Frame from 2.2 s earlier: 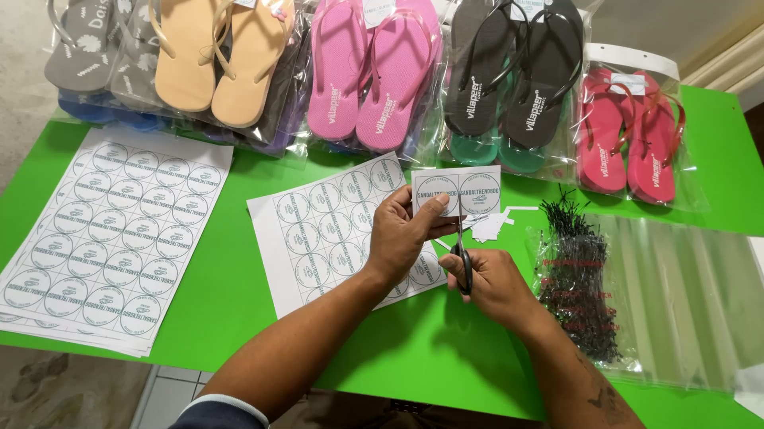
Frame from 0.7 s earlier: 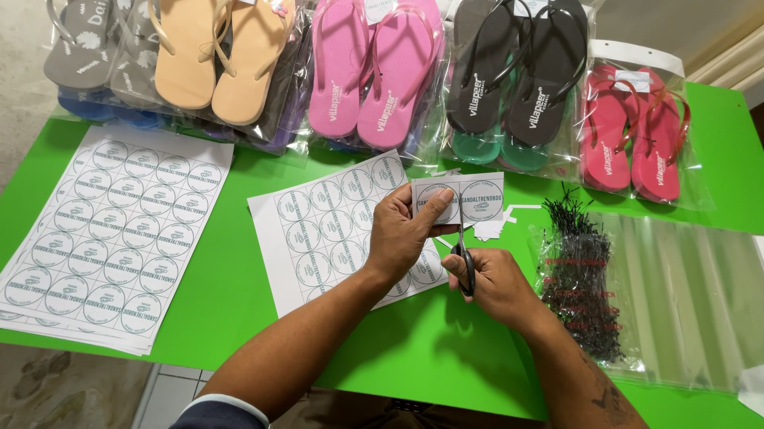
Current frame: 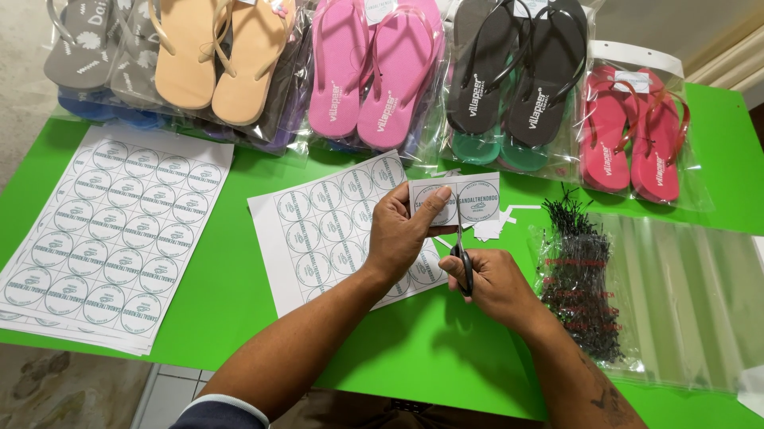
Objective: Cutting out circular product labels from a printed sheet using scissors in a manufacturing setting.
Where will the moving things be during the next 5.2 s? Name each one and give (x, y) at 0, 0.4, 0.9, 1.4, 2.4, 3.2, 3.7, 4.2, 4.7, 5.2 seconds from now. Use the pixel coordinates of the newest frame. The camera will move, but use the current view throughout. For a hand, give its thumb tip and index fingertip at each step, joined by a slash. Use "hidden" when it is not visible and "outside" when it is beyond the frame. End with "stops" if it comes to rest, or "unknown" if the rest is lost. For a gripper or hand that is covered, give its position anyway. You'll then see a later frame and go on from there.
small paper label piece: (479, 198) (483, 206) (482, 205) (482, 204) (488, 215) (488, 213) (485, 215) (491, 220) stops
small paper label piece: (433, 201) (438, 207) (437, 207) (437, 206) (443, 214) stops
left hand: (450, 188)/(447, 192) (453, 196)/(448, 200) (453, 194)/(448, 200) (454, 193)/(448, 199) (450, 203)/(444, 209) (448, 201)/(441, 209) (451, 199)/(445, 207) (458, 204)/(449, 212) stops

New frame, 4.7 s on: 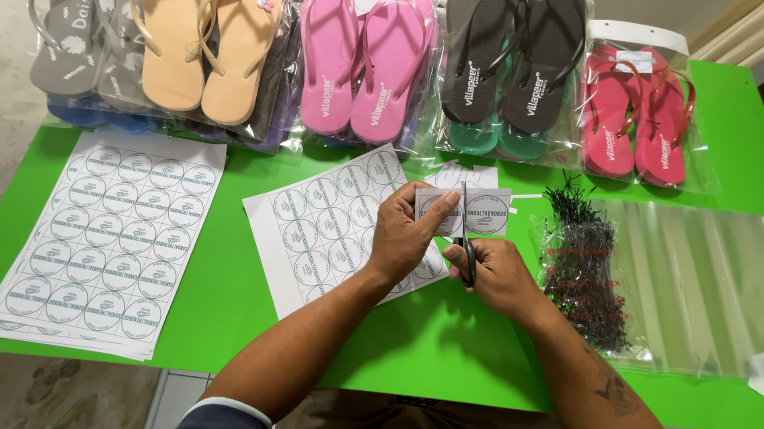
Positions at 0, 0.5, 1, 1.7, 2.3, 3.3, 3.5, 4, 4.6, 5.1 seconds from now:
black-handled scissors: (466, 238) (464, 239) (460, 240) (551, 221) (554, 215) (542, 217) (540, 218) (495, 218) (465, 242) (465, 242)
small paper label piece: (488, 211) (487, 211) (483, 214) (470, 213) (481, 201) (472, 206) (470, 206) (448, 189) (441, 188) (442, 189)
small paper label piece: (439, 211) (440, 211) (436, 214) (427, 205) (406, 196) (372, 219) (372, 219) hidden hidden hidden
left hand: (454, 195)/(447, 205) (455, 195)/(447, 204) (460, 204)/(447, 197) (458, 209)/(445, 189) (414, 201)/(419, 192) (468, 215)/(460, 219) (472, 215)/(462, 219) (451, 193)/(446, 199) (442, 189)/(435, 196) (441, 192)/(434, 197)
right hand: (444, 244)/(451, 278) (443, 244)/(451, 279) (438, 247)/(455, 285) (487, 213)/(511, 196) (500, 208)/(525, 191) (485, 215)/(510, 194) (484, 215)/(508, 195) (488, 217)/(465, 241) (450, 251)/(457, 281) (453, 248)/(458, 282)

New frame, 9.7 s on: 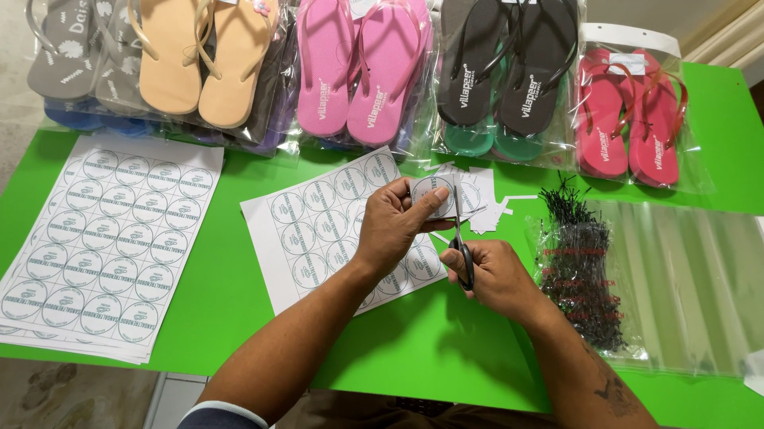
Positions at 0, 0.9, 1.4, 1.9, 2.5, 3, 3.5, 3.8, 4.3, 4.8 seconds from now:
small paper label piece: (434, 197) (433, 201) (435, 205) (435, 204) (434, 204) (435, 207) stops

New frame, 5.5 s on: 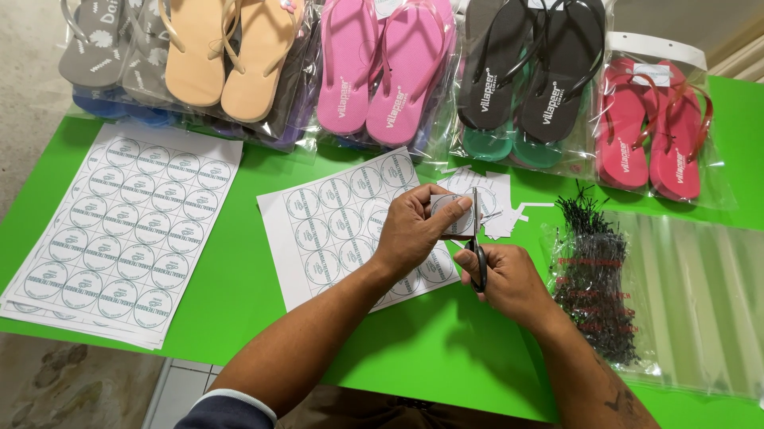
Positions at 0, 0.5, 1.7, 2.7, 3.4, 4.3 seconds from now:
black-handled scissors: (475, 241) (475, 240) (545, 226) (511, 229) (514, 239) (545, 225)
small paper label piece: (452, 214) (452, 215) (472, 215) (473, 215) (473, 215) hidden
small paper label piece: hidden hidden (382, 224) hidden (430, 237) (483, 213)
printed sheet of round labels: (355, 231) (355, 231) (355, 231) (355, 231) (355, 231) (309, 247)
left hand: (465, 201)/(459, 203) (468, 199)/(463, 201) (473, 210)/(473, 204) (410, 211)/(406, 194) (429, 248)/(431, 212) (378, 195)/(360, 161)
right hand: (455, 250)/(466, 284) (455, 249)/(465, 286) (492, 222)/(514, 208) (465, 232)/(492, 221) (449, 248)/(483, 222) (506, 217)/(531, 209)

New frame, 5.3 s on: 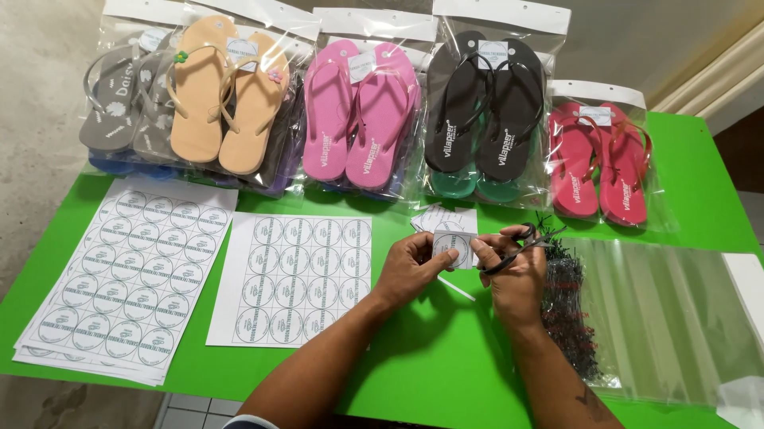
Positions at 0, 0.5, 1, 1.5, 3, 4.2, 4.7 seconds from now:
black-handled scissors: (523, 248) (524, 248) (508, 250) (522, 246) (469, 260) stops
small paper label piece: (454, 249) (456, 249) (451, 244) (454, 227) (454, 208) stops
left hand: (461, 252)/(454, 255) (464, 254)/(456, 255) (458, 249)/(451, 251) (464, 234)/(454, 238) (464, 212)/(457, 221) stops
right hand: (476, 240)/(503, 232) (479, 239)/(504, 230) (466, 249)/(487, 237) (483, 239)/(497, 232) (456, 260)/(455, 293) stops

